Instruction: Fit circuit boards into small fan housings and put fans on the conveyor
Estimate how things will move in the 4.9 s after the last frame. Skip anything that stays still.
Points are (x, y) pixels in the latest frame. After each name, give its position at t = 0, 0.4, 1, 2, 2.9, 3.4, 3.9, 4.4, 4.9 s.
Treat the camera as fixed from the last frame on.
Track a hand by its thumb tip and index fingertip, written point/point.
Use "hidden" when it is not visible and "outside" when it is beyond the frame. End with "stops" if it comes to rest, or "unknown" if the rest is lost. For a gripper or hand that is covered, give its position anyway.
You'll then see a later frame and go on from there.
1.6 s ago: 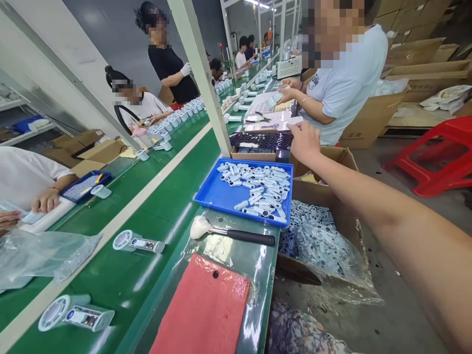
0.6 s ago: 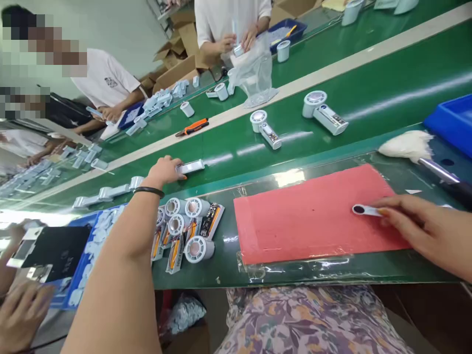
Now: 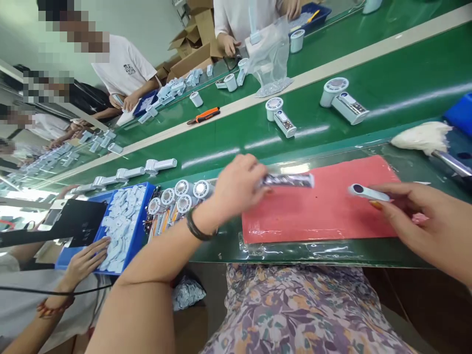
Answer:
light blue handheld fan: (277, 181) (287, 202) (310, 218) (294, 221) (295, 223) (292, 203) (290, 170) stops
padded hammer with black handle: (446, 157) (446, 157) (446, 157) (446, 157) (446, 157) (446, 157) (433, 170) (369, 176) (406, 170)
small blue cover with black button: (369, 193) (312, 200) (316, 206) (309, 216) (309, 220) (306, 203) (295, 169) (296, 169) (295, 165)
left hand: (261, 184)/(257, 174) (301, 207)/(301, 195) (308, 223)/(306, 218) (298, 220)/(309, 214) (297, 222)/(309, 215) (297, 207)/(306, 196) (296, 178)/(287, 172) (294, 179)/(287, 173) (290, 177)/(289, 167)
right hand: (366, 203)/(359, 195) (324, 203)/(312, 201) (313, 221)/(301, 203) (311, 225)/(295, 208) (313, 223)/(296, 206) (393, 193)/(389, 170) (447, 197)/(423, 175) (398, 210)/(375, 179) (427, 196)/(408, 173)

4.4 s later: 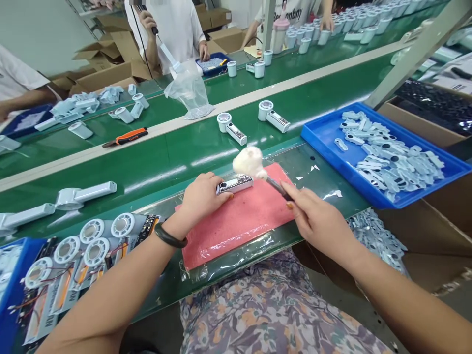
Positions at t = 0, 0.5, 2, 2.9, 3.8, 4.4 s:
light blue handheld fan: (230, 185) (229, 182) (209, 136) stops
light blue handheld fan: (85, 195) (85, 195) (99, 194) (224, 197) (225, 200) (234, 210)
padded hammer with black handle: (271, 183) (292, 175) (310, 177) stops
small blue cover with black button: hidden hidden (276, 191) (243, 197) (230, 199) (234, 208)
left hand: (228, 193)/(222, 189) (225, 192)/(223, 183) (100, 205)/(108, 189) (221, 207)/(224, 193) (226, 205)/(228, 202) (229, 214)/(233, 207)
right hand: (290, 205)/(275, 184) (302, 191)/(293, 176) (276, 193)/(273, 191) (250, 198)/(244, 196) (232, 199)/(226, 194) (234, 212)/(225, 207)

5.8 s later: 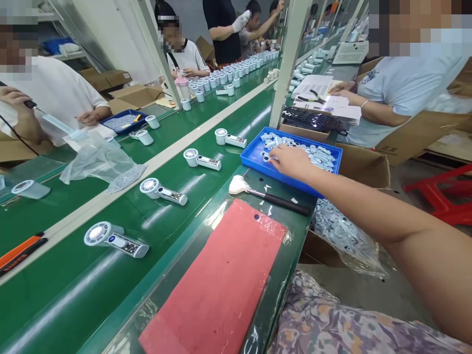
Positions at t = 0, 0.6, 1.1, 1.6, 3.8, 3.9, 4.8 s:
light blue handheld fan: hidden (205, 260) (218, 279) (234, 281) (117, 242) stops
small blue cover with black button: (268, 157) (248, 205) (231, 271) (240, 275) hidden hidden hidden
right hand: (270, 160)/(271, 159) (255, 206)/(246, 204) (238, 268)/(233, 267) (239, 277)/(229, 269) unknown

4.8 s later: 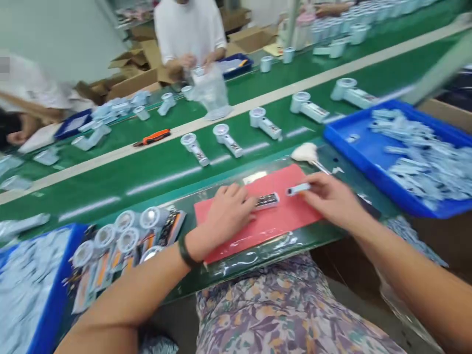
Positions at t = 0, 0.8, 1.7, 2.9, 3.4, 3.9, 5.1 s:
light blue handheld fan: (258, 203) (248, 207) (250, 219) (196, 153) stops
light blue handheld fan: (22, 226) (22, 226) (22, 226) (22, 226) (86, 193) (141, 165) (243, 205)
small blue cover with black button: (298, 189) (256, 204) (259, 217) hidden hidden hidden hidden
small blue cover with black button: hidden hidden hidden hidden hidden (271, 186) (250, 202)
left hand: (256, 211)/(256, 203) (250, 206)/(253, 205) (253, 221)/(260, 214) (100, 192)/(95, 181) unknown
right hand: (301, 190)/(300, 186) (260, 206)/(259, 205) (261, 220)/(250, 210) unknown

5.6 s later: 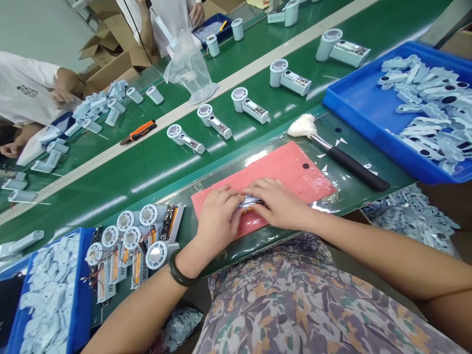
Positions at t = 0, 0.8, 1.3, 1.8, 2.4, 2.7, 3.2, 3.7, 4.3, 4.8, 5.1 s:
light blue handheld fan: (245, 203) (187, 169) (171, 146) stops
open fan housing with circuit board and orange battery: (165, 239) (165, 239) (165, 239) (173, 236) (217, 211) (224, 211) (223, 206) (217, 208) (214, 207) (218, 208) (219, 206)
left hand: (241, 207)/(246, 201) (177, 163)/(184, 163) (157, 209)/(155, 197) (173, 259)/(154, 250) (200, 221)/(202, 203) (219, 218)/(223, 205) (224, 203)/(223, 195) (224, 203)/(217, 195) (221, 198)/(213, 192) (220, 200)/(213, 193) (221, 203)/(216, 197)
right hand: (250, 204)/(239, 197) (275, 199)/(267, 186) (222, 203)/(211, 197) (186, 219)/(171, 213) (242, 214)/(236, 206) (241, 205)/(235, 201) (237, 204)/(231, 193) (216, 210)/(219, 204) (218, 209)/(218, 209) (220, 208)/(218, 207) (221, 206)/(220, 207)

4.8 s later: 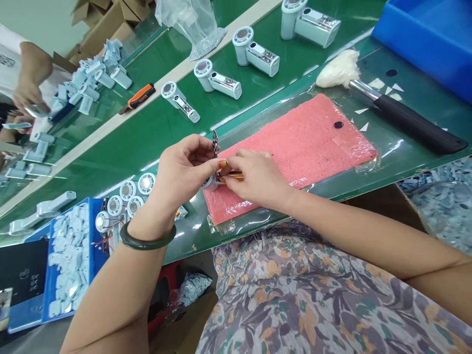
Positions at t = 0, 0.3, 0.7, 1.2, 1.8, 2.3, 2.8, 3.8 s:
left hand: (224, 163)/(216, 155) (227, 167)/(221, 160) (226, 174)/(218, 166) (221, 173)/(219, 163) (223, 174)/(220, 163) (226, 174)/(220, 163) (226, 173)/(223, 162) (229, 175)/(226, 163)
right hand: (225, 176)/(223, 175) (226, 174)/(226, 175) (227, 174)/(228, 177) (236, 181)/(225, 179) (246, 184)/(230, 178) (243, 181)/(230, 178) (239, 180)/(228, 177) (235, 181)/(228, 181)

